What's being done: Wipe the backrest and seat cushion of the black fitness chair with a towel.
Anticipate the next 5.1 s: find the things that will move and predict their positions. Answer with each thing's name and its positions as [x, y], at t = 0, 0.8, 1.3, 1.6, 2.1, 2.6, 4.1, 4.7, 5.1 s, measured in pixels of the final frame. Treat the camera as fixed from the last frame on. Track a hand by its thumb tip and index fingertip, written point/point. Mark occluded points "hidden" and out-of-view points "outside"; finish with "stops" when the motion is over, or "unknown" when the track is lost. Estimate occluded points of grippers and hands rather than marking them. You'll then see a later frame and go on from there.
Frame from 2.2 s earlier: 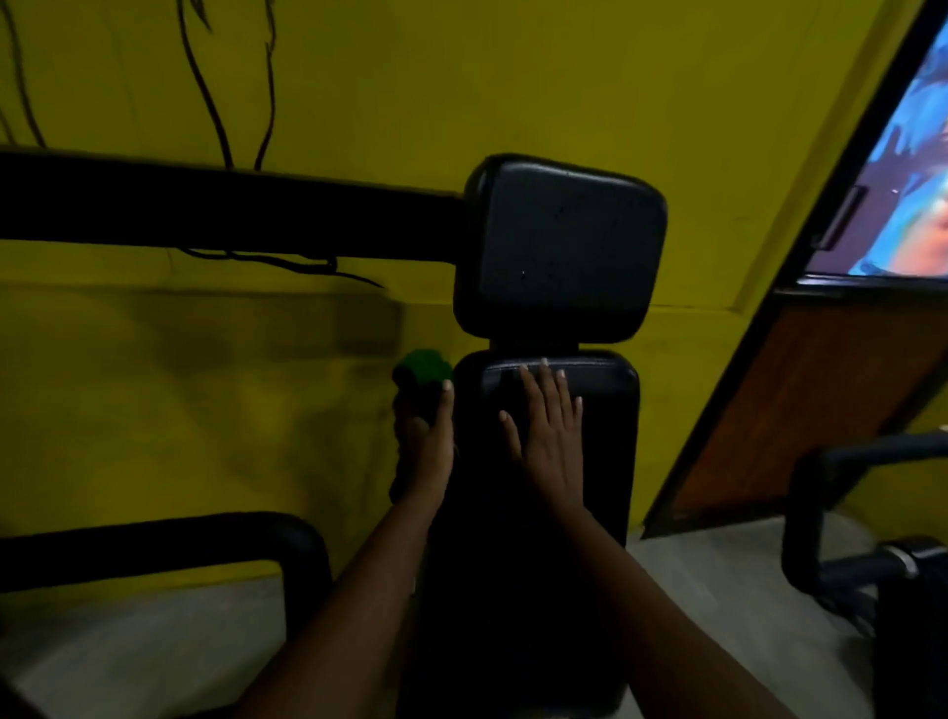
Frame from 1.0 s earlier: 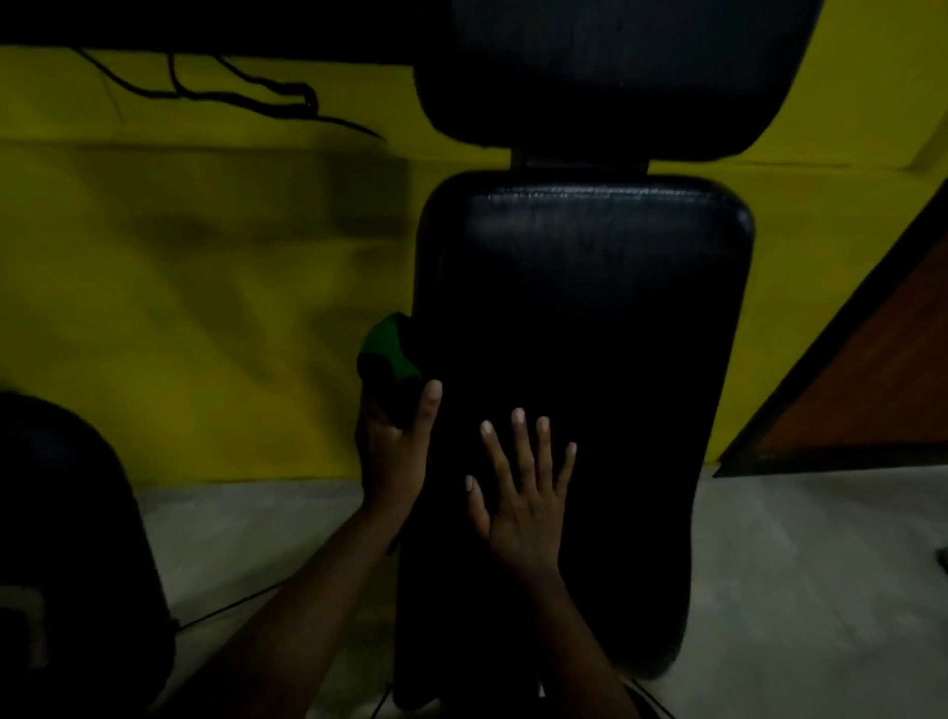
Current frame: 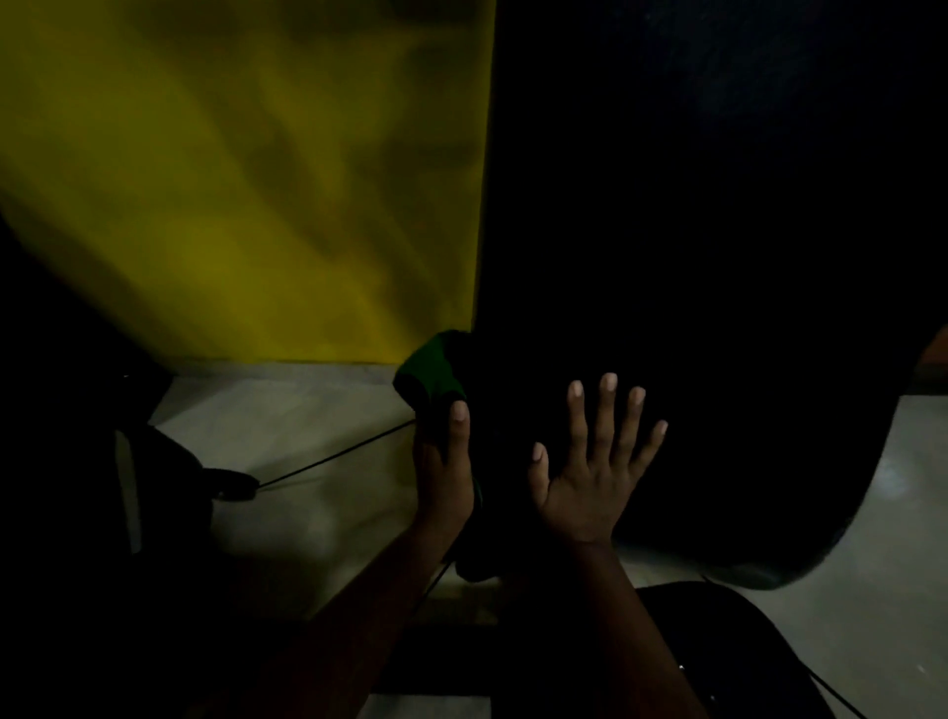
green and black towel: [437, 383] [441, 452] outside hidden hidden hidden hidden hidden outside
left hand: [466, 404]/[453, 374] [450, 416]/[467, 424] [270, 591]/[412, 604] outside unknown
right hand: [539, 434]/[584, 377] [545, 436]/[588, 379] outside/[373, 671] unknown

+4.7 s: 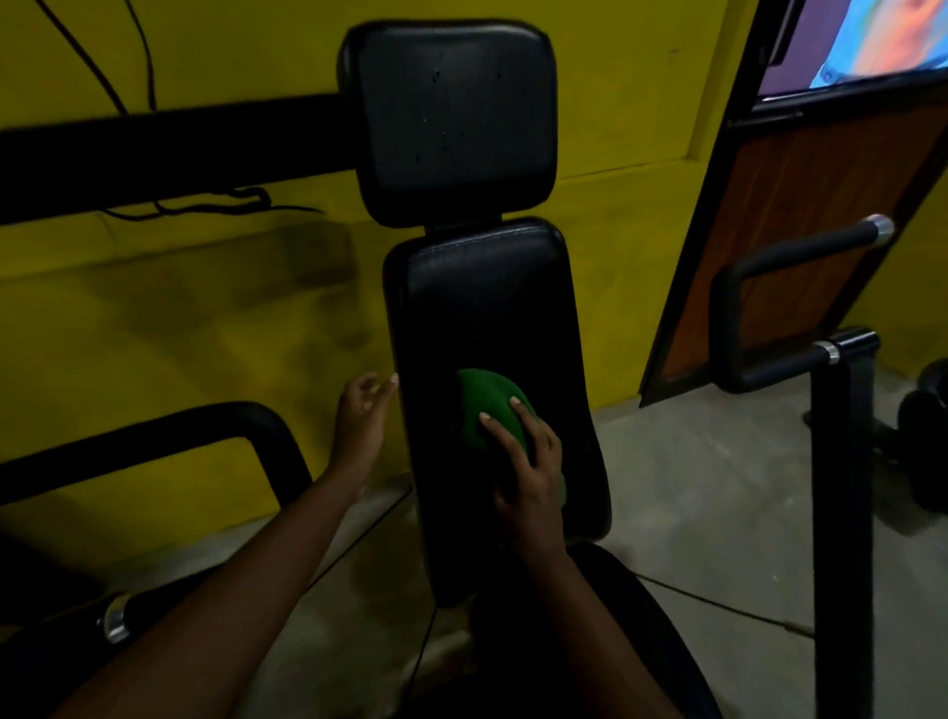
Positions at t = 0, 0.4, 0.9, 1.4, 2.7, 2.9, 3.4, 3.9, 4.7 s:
green and black towel: [501, 422] [457, 319] [507, 281] [549, 355] [566, 499] [502, 485] [513, 539] [578, 497] [492, 527]
left hand: [394, 374]/[385, 376] [397, 321]/[420, 310] [402, 328]/[401, 324] [433, 362]/[398, 353] [452, 474]/[419, 442] [444, 470]/[418, 444] [461, 518]/[420, 480] [470, 523]/[423, 484] [442, 512]/[420, 491]
right hand: [486, 453]/[485, 401] [415, 333]/[437, 289] [465, 279]/[499, 249] [526, 337]/[559, 336] [551, 476]/[575, 492] [487, 468]/[518, 472] [494, 531]/[523, 535] [556, 486]/[591, 488] [471, 526]/[497, 519]

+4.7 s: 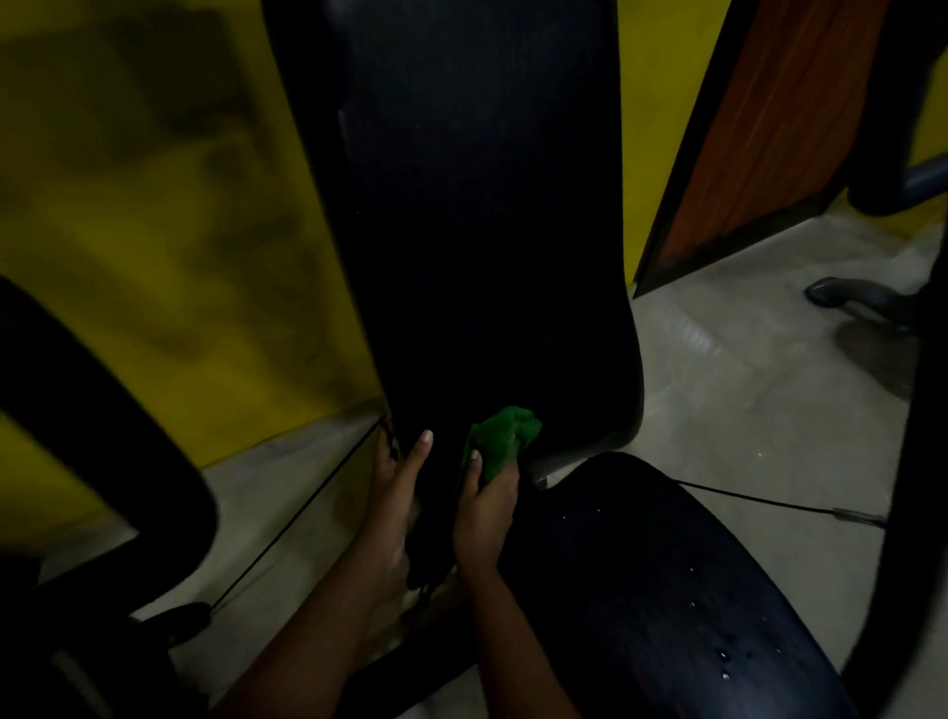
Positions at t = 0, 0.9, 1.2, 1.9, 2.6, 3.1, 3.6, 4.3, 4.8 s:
green and black towel: [501, 445] outside outside outside outside outside outside outside outside
left hand: [431, 433]/[397, 408] outside outside outside outside outside outside outside outside
right hand: [473, 446]/[505, 433] outside outside outside outside outside outside outside outside

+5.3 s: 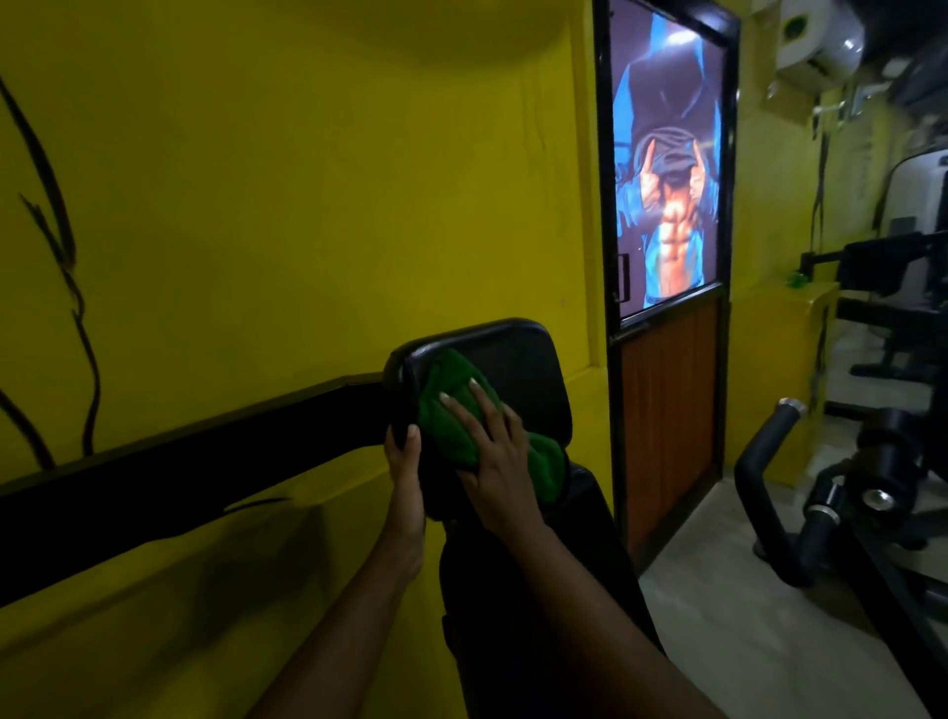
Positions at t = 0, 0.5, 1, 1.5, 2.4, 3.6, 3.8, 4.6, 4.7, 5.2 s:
green and black towel: [481, 427] [545, 445] [543, 515] outside outside outside outside outside outside outside
left hand: [423, 422]/[403, 417] [427, 437]/[389, 422] [430, 526]/[403, 508] outside outside outside outside outside outside outside
right hand: [447, 444]/[450, 388] [506, 451]/[535, 412] [527, 554]/[527, 483] outside outside outside outside outside outside outside

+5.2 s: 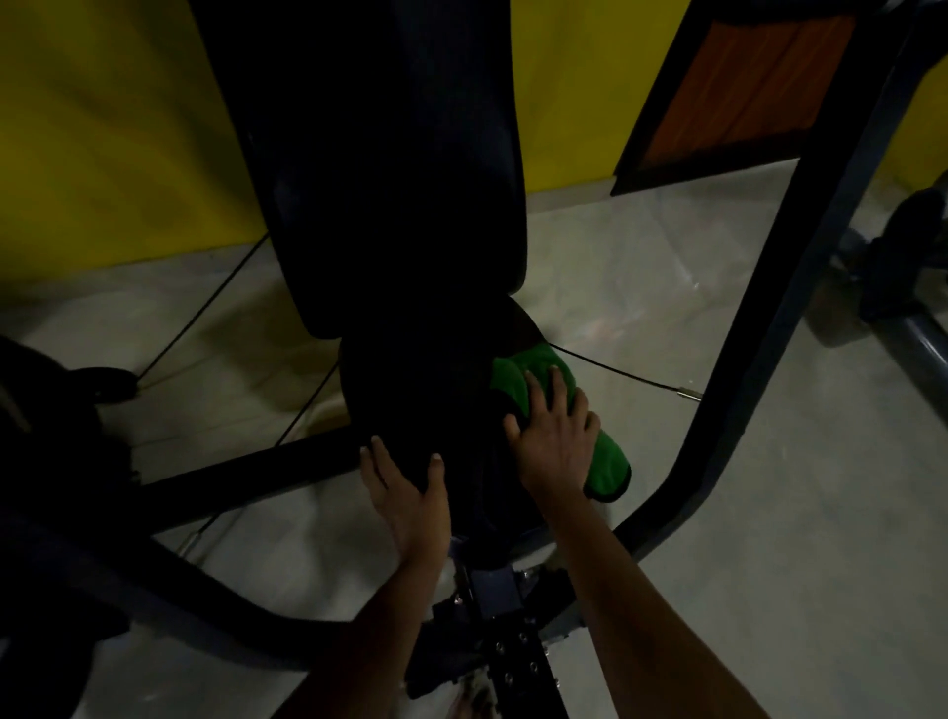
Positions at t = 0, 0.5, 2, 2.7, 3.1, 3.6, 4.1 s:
green and black towel: [555, 415] [510, 314] [577, 458] [498, 541] [363, 598] [448, 567] [373, 471]
left hand: [439, 444]/[384, 426] [481, 394]/[464, 365] [491, 436]/[486, 396] [469, 456]/[481, 418] [353, 527]/[401, 536] [406, 530]/[432, 539] [386, 419]/[367, 443]
right hand: [507, 410]/[534, 373] [468, 323]/[478, 291] [563, 433]/[573, 446] [444, 537]/[519, 531] [329, 572]/[373, 501] [454, 487]/[454, 442] [455, 486]/[451, 435]

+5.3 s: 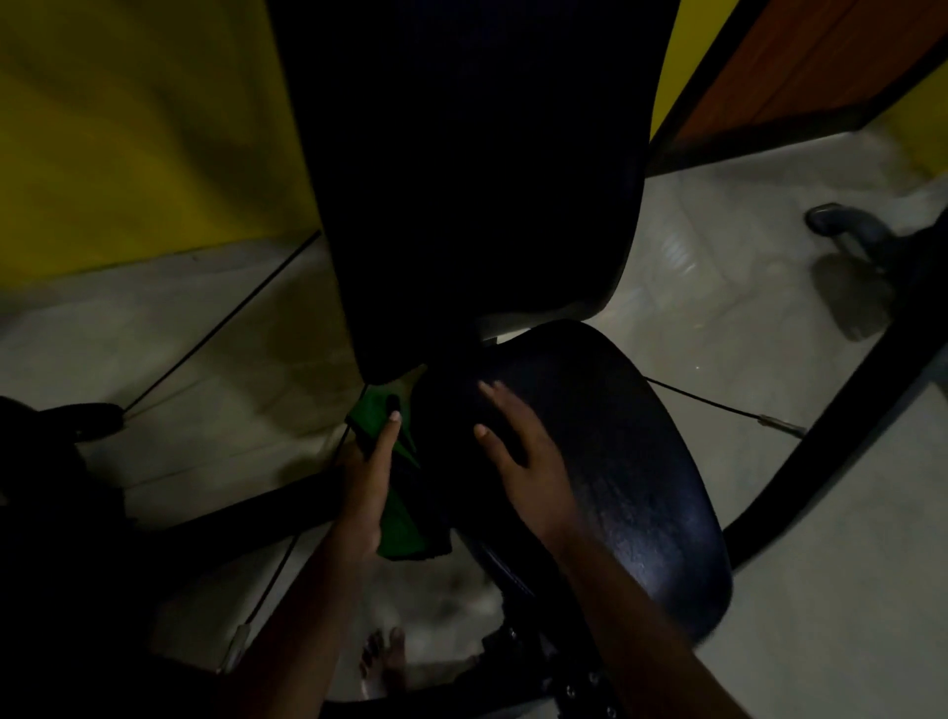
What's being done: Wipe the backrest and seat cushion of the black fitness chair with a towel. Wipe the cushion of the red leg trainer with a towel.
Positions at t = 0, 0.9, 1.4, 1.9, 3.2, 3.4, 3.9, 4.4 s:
green and black towel: [394, 477] [502, 396] [586, 495] [663, 551] hidden hidden hidden hidden
left hand: [396, 401]/[396, 419] [453, 454]/[422, 454] [456, 461]/[422, 461] [504, 527]/[455, 520] unknown
right hand: [472, 430]/[473, 389] [483, 420]/[482, 379] [535, 537]/[544, 491] [618, 582]/[619, 533] unknown

